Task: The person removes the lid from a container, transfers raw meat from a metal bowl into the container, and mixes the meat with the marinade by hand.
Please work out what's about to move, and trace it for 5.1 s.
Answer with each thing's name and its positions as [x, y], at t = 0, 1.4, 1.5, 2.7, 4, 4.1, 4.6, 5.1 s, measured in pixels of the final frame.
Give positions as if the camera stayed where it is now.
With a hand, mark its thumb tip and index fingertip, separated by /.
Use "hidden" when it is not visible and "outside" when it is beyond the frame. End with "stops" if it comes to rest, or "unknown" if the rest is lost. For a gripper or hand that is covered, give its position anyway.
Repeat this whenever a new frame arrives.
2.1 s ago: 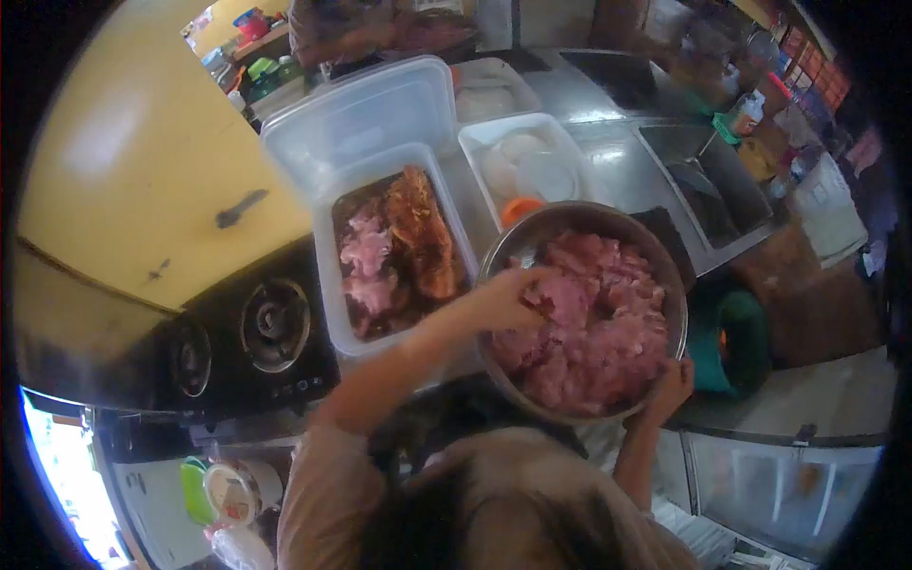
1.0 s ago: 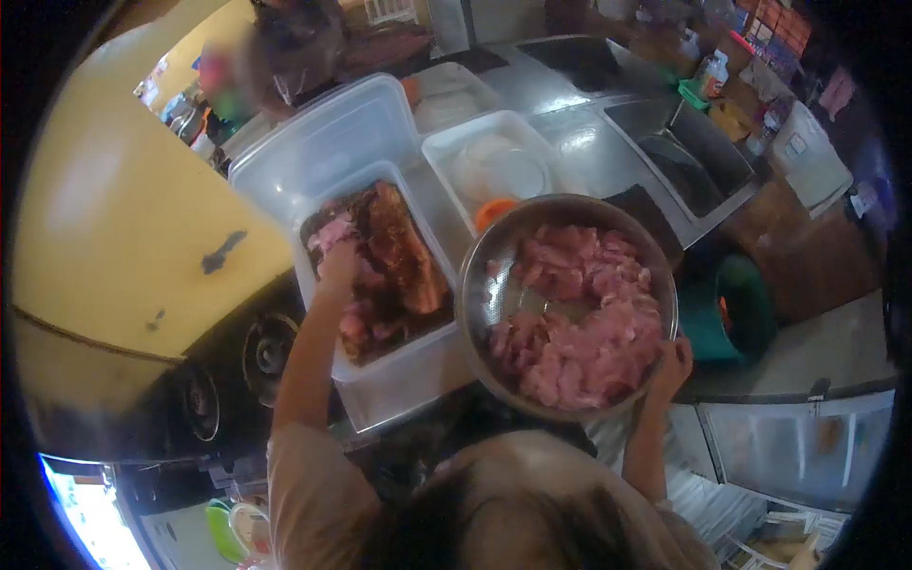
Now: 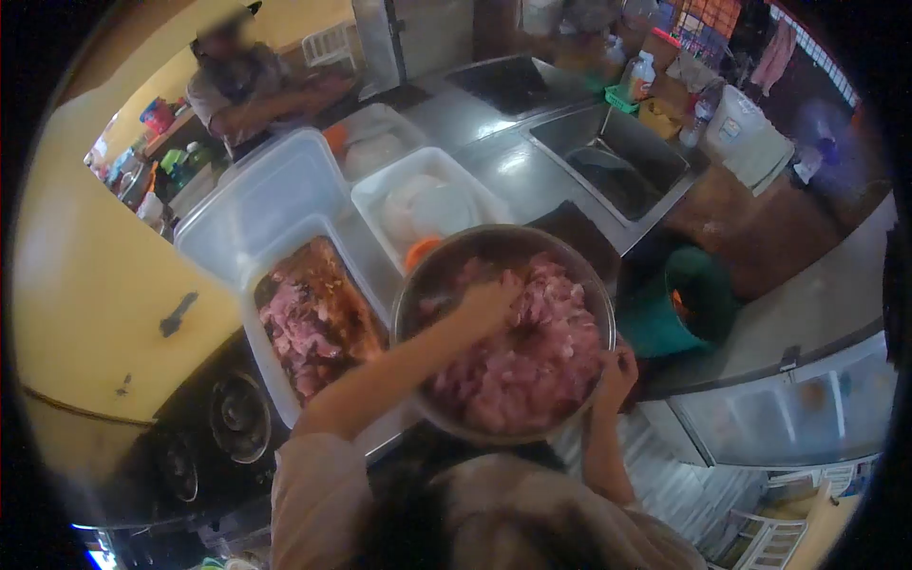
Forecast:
pile of raw pink meat slices: [522, 349] [525, 351] [522, 353] [511, 357] [536, 354] [537, 353] [542, 348] [526, 349]
left hand: [506, 323]/[515, 287] [451, 342]/[452, 321] [469, 332]/[465, 313] [414, 335]/[418, 309] [458, 376]/[464, 358] [476, 408]/[478, 371] [503, 418]/[508, 374] [466, 352]/[468, 315]

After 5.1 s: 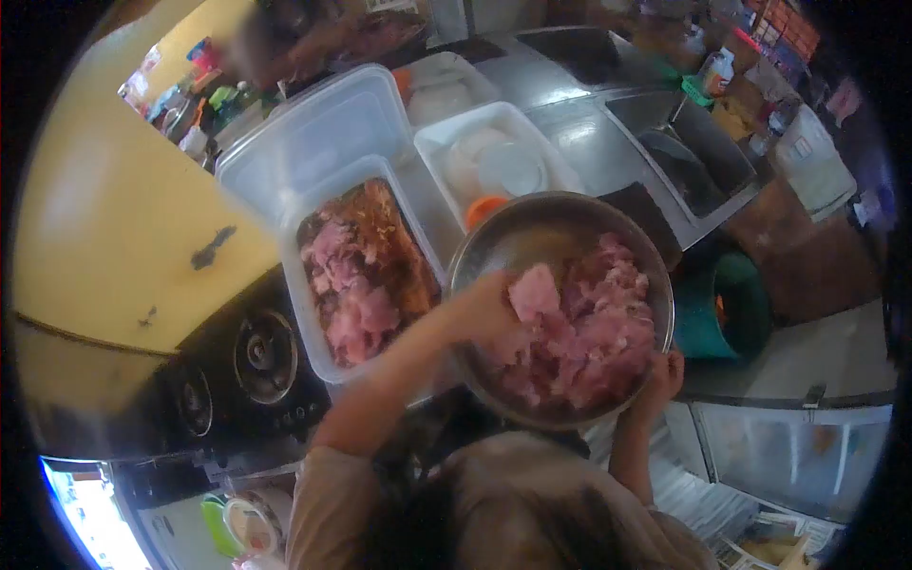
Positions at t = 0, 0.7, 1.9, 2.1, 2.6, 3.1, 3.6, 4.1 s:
pile of raw pink meat slices: [584, 331] [584, 338] [601, 325] [595, 331] [596, 331] [599, 333] [595, 337] [577, 350]
left hand: [528, 326]/[535, 286] [340, 295]/[328, 266] [575, 382]/[590, 356] [568, 359]/[570, 313] [329, 227]/[316, 212] [496, 235]/[494, 204] [581, 316]/[625, 283] [573, 329]/[590, 315]

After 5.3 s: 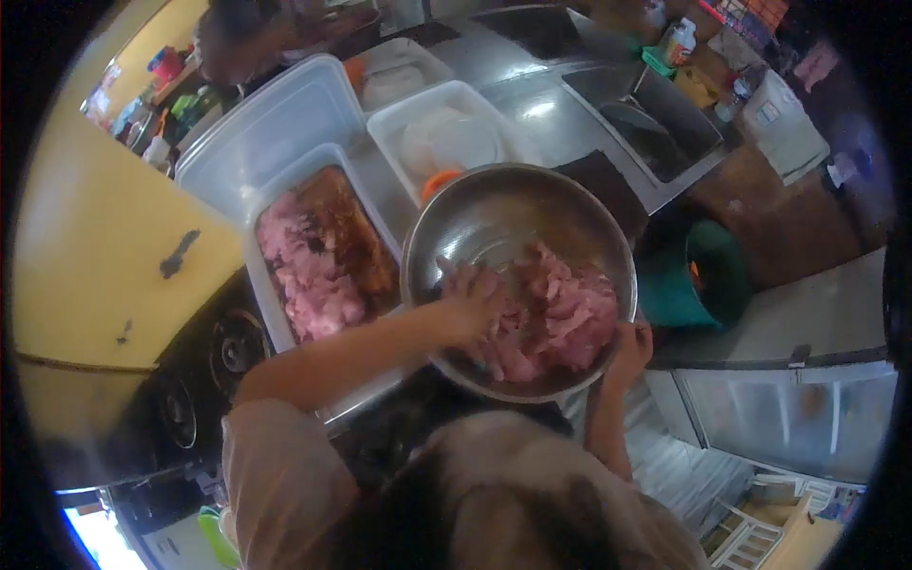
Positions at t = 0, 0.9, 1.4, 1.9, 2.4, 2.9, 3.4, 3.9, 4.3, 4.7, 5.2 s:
pile of raw pink meat slices: [549, 316] [555, 330] [525, 334] [545, 330] [557, 331] [552, 342] [471, 275] [310, 277] stops
left hand: [478, 342]/[508, 289] [548, 322]/[565, 308] [367, 280]/[371, 202] [301, 295]/[305, 252] [560, 355]/[609, 304] [563, 349]/[590, 321] [460, 295]/[470, 238] [298, 246]/[301, 214] [466, 329]/[476, 302] [535, 306]/[539, 282] [527, 377]/[550, 349]

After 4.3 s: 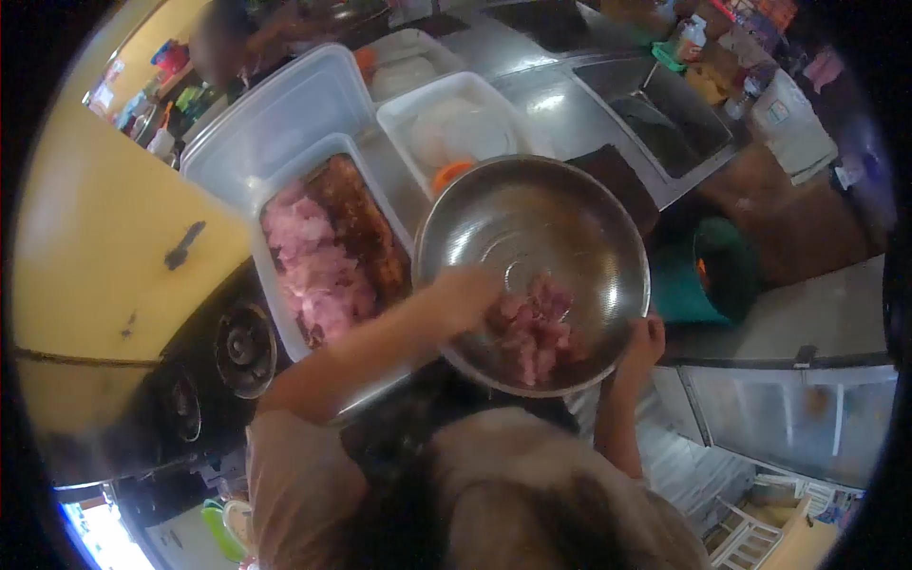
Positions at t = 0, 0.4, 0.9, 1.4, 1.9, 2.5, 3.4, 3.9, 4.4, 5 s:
round metal colander bowl: [530, 276] [532, 276] [534, 274] [529, 274] [529, 275] [530, 277] [531, 277] [531, 276] [555, 282] [653, 124]
pile of raw pink meat slices: [318, 271] [318, 271] [318, 271] [318, 271] [317, 275] [313, 250] stops
left hand: [479, 321]/[489, 294] [548, 299]/[552, 275] [539, 371]/[562, 343] [541, 345]/[555, 319] [325, 238]/[326, 220] [497, 332]/[500, 318] [402, 273]/[408, 241] [334, 310]/[328, 282] [347, 301]/[347, 284] [334, 279]/[310, 272]
right hand: [634, 322]/[636, 313] [632, 321]/[641, 313] [630, 322]/[638, 314] [631, 321]/[634, 317] [634, 321]/[633, 319] [636, 322]/[636, 319] [644, 321]/[643, 310] [637, 333]/[622, 325] [651, 363]/[630, 351] [731, 202]/[721, 193]

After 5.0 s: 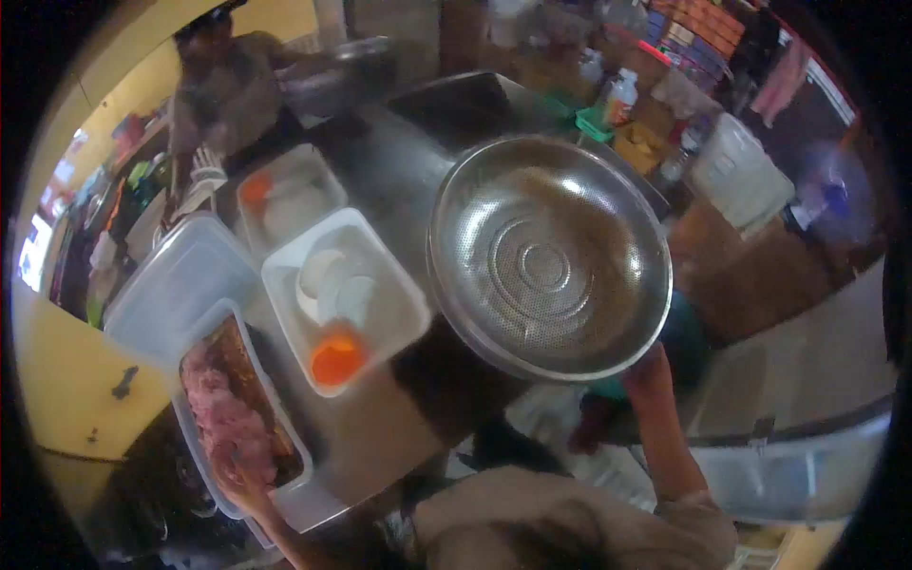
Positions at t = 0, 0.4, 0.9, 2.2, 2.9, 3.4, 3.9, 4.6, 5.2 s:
round metal colander bowl: [549, 258] [502, 196] [490, 194] stops
pile of raw pink meat slices: [228, 420] [228, 420] [228, 420] [216, 415] [232, 399] [206, 421] [202, 413] [224, 396] [218, 410]
left hand: [235, 459]/[217, 449] [260, 444]/[237, 429] [248, 440]/[232, 430] [267, 462]/[252, 441] [247, 437]/[245, 425] [243, 460]/[235, 444] [256, 467]/[239, 436] [256, 441]/[256, 431] [261, 456]/[256, 447]
right hand: [647, 340]/[637, 326] [579, 238]/[565, 236] [562, 270]/[557, 266] [285, 450]/[277, 424] [293, 450]/[274, 425] [297, 447]/[277, 422] [295, 447]/[270, 413] stops

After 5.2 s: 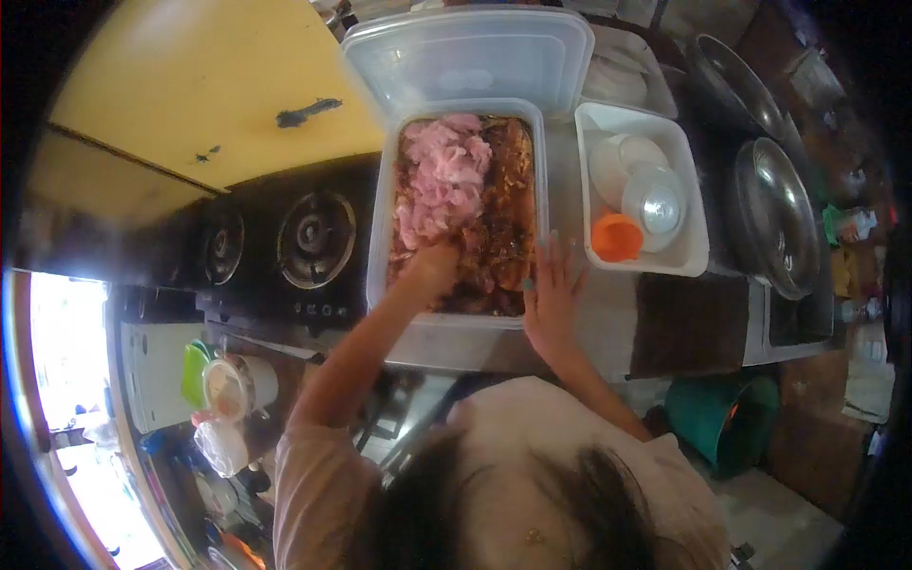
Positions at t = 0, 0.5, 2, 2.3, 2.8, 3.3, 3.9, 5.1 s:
left hand: [458, 271]/[454, 258] [442, 291]/[452, 258] [462, 236]/[459, 223] [466, 218]/[461, 222] [452, 216]/[458, 203] [453, 257]/[454, 250] [469, 220]/[475, 207] [459, 208]/[464, 203]

